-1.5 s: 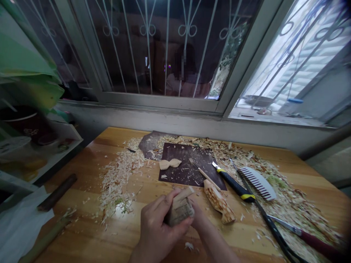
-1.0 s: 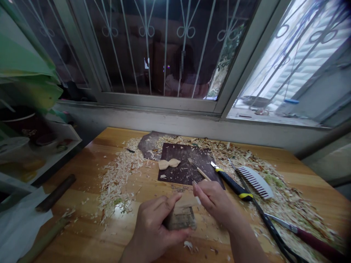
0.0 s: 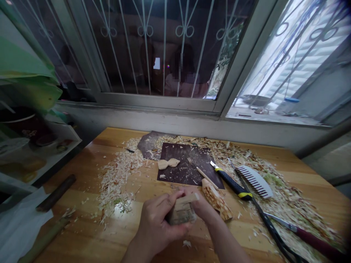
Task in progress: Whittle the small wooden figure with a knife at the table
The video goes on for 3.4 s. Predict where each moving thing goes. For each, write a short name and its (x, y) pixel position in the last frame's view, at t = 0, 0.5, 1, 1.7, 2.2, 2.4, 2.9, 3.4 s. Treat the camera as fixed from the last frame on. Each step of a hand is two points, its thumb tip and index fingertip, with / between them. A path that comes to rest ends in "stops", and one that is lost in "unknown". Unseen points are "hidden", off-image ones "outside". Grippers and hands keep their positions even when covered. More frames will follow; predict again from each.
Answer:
small flat wooden carving block: (182, 210) (177, 201) (180, 202) (170, 190) (170, 192) (173, 198) (164, 198) (165, 202)
wooden-handled carving chisel: hidden hidden hidden hidden (183, 188) (186, 194) (177, 188) (185, 196)
left hand: (188, 220)/(185, 193) (182, 206)/(180, 187) (186, 209)/(183, 188) (177, 196)/(176, 181) (181, 195)/(181, 190) (184, 204)/(185, 198) (175, 190)/(172, 194) (181, 204)/(178, 198)
right hand: (179, 186)/(186, 203) (181, 183)/(189, 199) (180, 185)/(183, 201) (175, 183)/(178, 198) (185, 189)/(180, 197) (191, 194)/(190, 205) (183, 192)/(182, 196) (190, 198)/(190, 206)

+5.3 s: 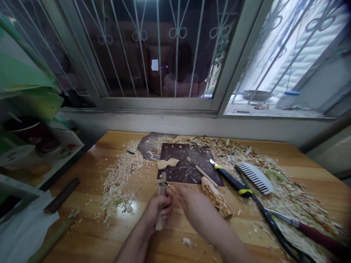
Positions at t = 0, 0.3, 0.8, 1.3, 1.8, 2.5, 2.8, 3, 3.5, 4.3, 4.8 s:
small flat wooden carving block: (161, 200) (171, 217) (152, 200) (150, 204) (170, 213) (187, 212) (185, 212) (184, 213) (186, 214) (189, 215) (190, 214)
wooden-handled carving chisel: (172, 188) (195, 212) (167, 194) (195, 175) (198, 193) (197, 197) (193, 196) (191, 196) stops
chunky carved wooden fish: (216, 197) (216, 197) (216, 197) (216, 197) (216, 197) (216, 197) (216, 197) (216, 197) (216, 197) (219, 204) (266, 194)
left hand: (170, 201)/(169, 197) (175, 233)/(176, 222) (161, 191)/(157, 193) (159, 209)/(161, 197) (182, 208)/(183, 208) (184, 220)/(191, 204) (186, 220)/(190, 208) (184, 219)/(190, 209) (191, 203)/(192, 202) (191, 205)/(194, 205) (190, 204)/(193, 207)
right hand: (181, 195)/(177, 197) (205, 211)/(210, 224) (175, 200)/(172, 199) (195, 185)/(191, 181) (192, 193)/(191, 197) (190, 199)/(193, 203) (188, 197)/(190, 202) (186, 197)/(189, 203) (184, 196)/(187, 200) (214, 205)/(214, 188) (225, 187)/(227, 160)

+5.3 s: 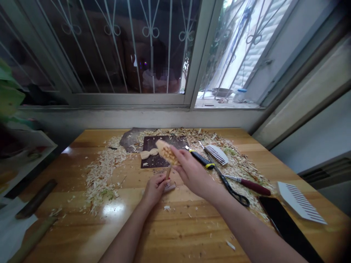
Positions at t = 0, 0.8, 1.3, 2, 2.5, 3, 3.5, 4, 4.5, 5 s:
small flat wooden carving block: (169, 188) (168, 188) (167, 187) (167, 188) (162, 191) (162, 189) (163, 188) (164, 186) (160, 184) (161, 185)
wooden-handled carving chisel: (168, 172) (167, 173) (167, 173) (166, 173) (166, 177) (166, 177) (165, 176) (164, 175) (169, 183) (166, 173)
chunky carved wooden fish: (167, 153) (177, 146) (192, 127) (184, 154) (187, 173) (185, 178) (193, 181) stops
left hand: (169, 180)/(171, 182) (168, 180)/(170, 183) (168, 181)/(171, 182) (168, 181)/(170, 183) (161, 175)/(164, 170) (162, 178)/(165, 168) (159, 187)/(164, 170) (161, 185)/(165, 170) (164, 189)/(160, 180) (165, 187)/(160, 183)
right hand: (176, 166)/(170, 147) (184, 159)/(181, 140) (182, 156)/(179, 135) (187, 170)/(184, 149) (192, 183)/(187, 168) (185, 183)/(184, 171) (164, 171)/(161, 171) (164, 167)/(161, 169) (173, 176)/(168, 175) (167, 167)/(164, 170)

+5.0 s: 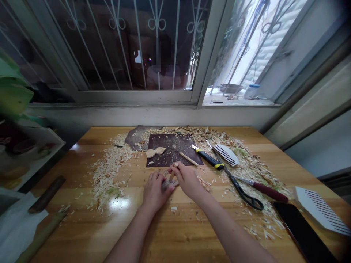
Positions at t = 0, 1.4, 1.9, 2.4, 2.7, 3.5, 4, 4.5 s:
small flat wooden carving block: (167, 185) (175, 186) stops
chunky carved wooden fish: (200, 182) (191, 176) (216, 131) (173, 162) (174, 160) (180, 142) (171, 159) (178, 145)
left hand: (172, 187)/(166, 183) (175, 174)/(176, 177) (181, 183)/(176, 179) (173, 185)/(174, 180) stops
right hand: (174, 168)/(170, 170) (192, 180)/(192, 168) (205, 146)/(209, 128) (172, 165)/(172, 142) (172, 161)/(170, 141) (176, 156)/(177, 135) (173, 160)/(173, 137) (175, 159)/(176, 137)

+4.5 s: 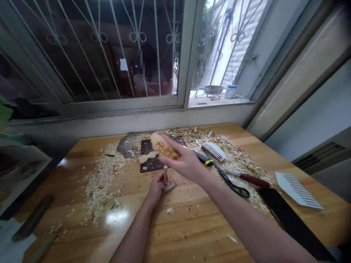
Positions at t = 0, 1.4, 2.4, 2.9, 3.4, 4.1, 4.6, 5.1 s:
small flat wooden carving block: (168, 187) (168, 186) (163, 189) (154, 181) (155, 178) (158, 180) (158, 189) (159, 187)
wooden-handled carving chisel: (166, 175) hidden (164, 177) (167, 185) (174, 192) (166, 181) stops
chunky carved wooden fish: (165, 147) (164, 161) (182, 169) stops
left hand: (165, 187)/(168, 181) (166, 184)/(169, 177) (154, 188)/(158, 180) (157, 182)/(155, 174) (155, 179)/(155, 174) (157, 185)/(159, 185) (165, 192)/(159, 196) (166, 192)/(162, 194)
right hand: (164, 160)/(163, 140) (164, 166)/(167, 148) (169, 183)/(166, 171) (162, 183)/(156, 182) (163, 178)/(162, 186) (166, 185)/(164, 188) (168, 186)/(170, 193) (167, 185)/(167, 193)

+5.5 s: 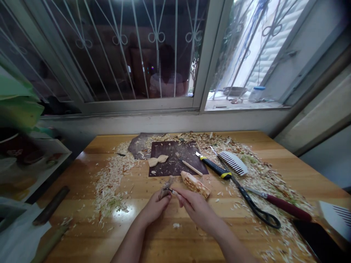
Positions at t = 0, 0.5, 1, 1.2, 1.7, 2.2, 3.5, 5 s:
wooden-handled carving chisel: (175, 193) (185, 187) (190, 186) (191, 190) (192, 191) (192, 205) (185, 208) (183, 211)
left hand: (171, 197)/(170, 199) (169, 189)/(170, 185) (171, 193)/(167, 182) (170, 191)/(169, 187) (159, 179)/(171, 186) (169, 197)/(172, 191) unknown
right hand: (179, 196)/(171, 190) (185, 189)/(189, 190) (188, 182)/(194, 182) (189, 182)/(192, 180) (192, 189)/(184, 179) (180, 198)/(177, 194) (176, 203)/(170, 201) (175, 204)/(170, 195)

